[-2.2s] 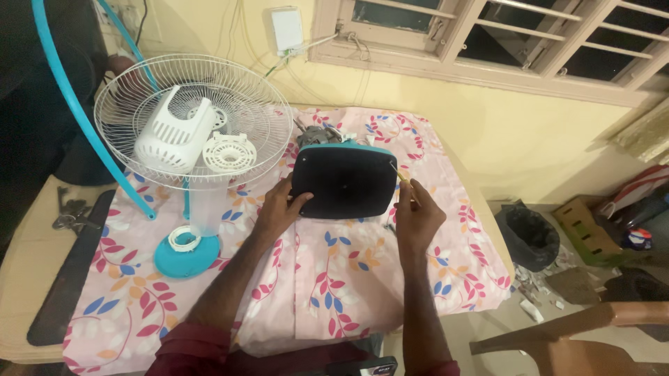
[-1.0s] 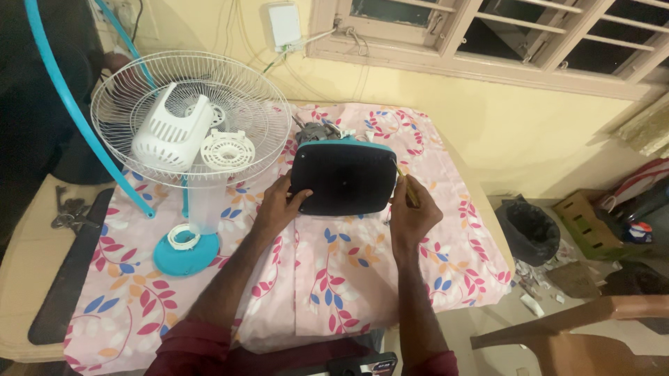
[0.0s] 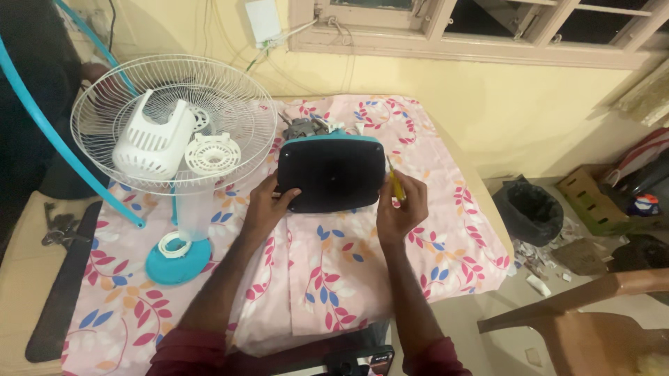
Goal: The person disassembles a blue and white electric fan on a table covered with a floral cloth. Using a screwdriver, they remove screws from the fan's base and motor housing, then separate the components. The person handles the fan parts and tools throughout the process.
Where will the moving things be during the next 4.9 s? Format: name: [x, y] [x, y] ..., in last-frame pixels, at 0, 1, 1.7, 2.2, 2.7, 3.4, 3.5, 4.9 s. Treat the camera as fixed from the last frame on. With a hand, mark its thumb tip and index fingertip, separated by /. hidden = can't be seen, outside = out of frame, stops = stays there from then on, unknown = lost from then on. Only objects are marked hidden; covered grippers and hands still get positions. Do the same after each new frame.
yellow-handled screwdriver: [396, 185] [380, 200] [386, 199] [389, 197] [390, 195] [390, 189] [391, 192] [411, 188]
right hand: [388, 179]/[397, 171] [374, 191]/[382, 188] [380, 185]/[388, 188] [383, 183]/[389, 186] [385, 181]/[389, 187] [383, 166]/[385, 163] [382, 166]/[387, 164] [398, 172]/[393, 166]

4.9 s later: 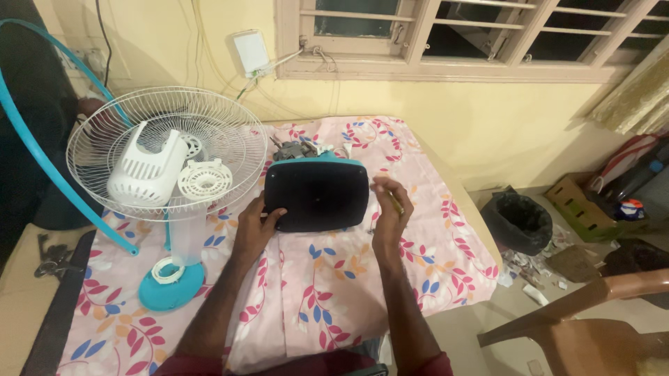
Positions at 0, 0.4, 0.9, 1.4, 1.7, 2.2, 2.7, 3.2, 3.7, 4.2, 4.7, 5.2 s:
yellow-handled screwdriver: [395, 203] [372, 184] [368, 187] [368, 190] [373, 191] [409, 196] [425, 211] [428, 211] [327, 222] [283, 233] [281, 233] [286, 236]
small black rubber foot with screw: hidden hidden [357, 172] [361, 174] [365, 172] [383, 182] [406, 222] stops
right hand: [382, 187]/[377, 181] [352, 174]/[368, 170] [359, 180]/[357, 169] [358, 179]/[363, 170] [365, 176]/[369, 167] [383, 186]/[386, 181] [409, 221]/[410, 218] [411, 218]/[416, 211] [315, 219]/[312, 220] [279, 235]/[286, 229] [284, 238]/[280, 227] [280, 235]/[289, 229]

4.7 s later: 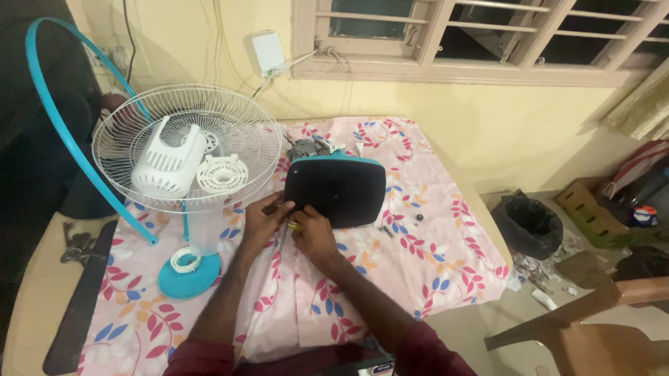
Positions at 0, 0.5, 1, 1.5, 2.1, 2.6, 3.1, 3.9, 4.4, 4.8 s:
yellow-handled screwdriver: [294, 226] [299, 229] [298, 228] [332, 219] [430, 226] [442, 226] [332, 206] [302, 191] stops
small black rubber foot with screw: [291, 216] [292, 219] [292, 216] [307, 218] [416, 239] stops
left hand: [292, 204]/[289, 192] [291, 204]/[289, 192] [291, 204]/[290, 193] [288, 204]/[287, 193] [289, 205]/[289, 193] [291, 206]/[289, 194] [289, 203]/[287, 191] [291, 205]/[281, 176] stops
right hand: [297, 231]/[293, 220] [293, 228]/[301, 222] [294, 234]/[294, 221] [308, 220]/[311, 214] [419, 237]/[424, 242] [428, 232]/[430, 236] [327, 195]/[319, 207] [284, 181]/[291, 167] [286, 175]/[294, 167] [291, 182]/[290, 173]

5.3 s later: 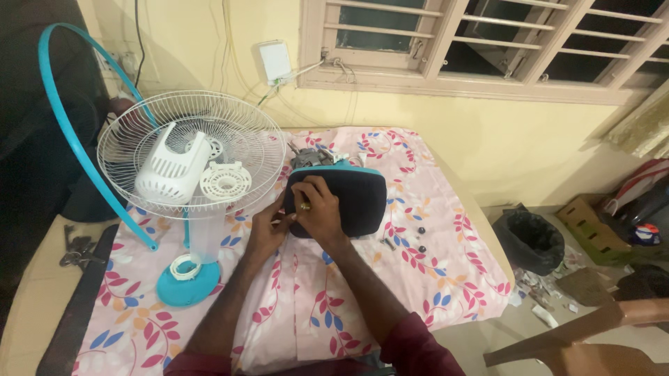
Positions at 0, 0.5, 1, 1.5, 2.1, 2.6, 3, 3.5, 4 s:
yellow-handled screwdriver: [304, 206] [311, 200] [322, 207] [405, 220] [415, 220] [423, 218] [420, 210] [388, 213] [391, 214]
small black rubber foot with screw: [295, 186] [296, 190] [302, 198] [374, 209] [407, 219] [413, 223] stops
right hand: [294, 189]/[295, 183] [296, 192]/[301, 184] [303, 198]/[309, 192] [372, 214]/[379, 208] [409, 220]/[409, 215] [415, 222]/[418, 220] [400, 205]/[406, 203] [365, 204]/[384, 197] [365, 203]/[381, 206]

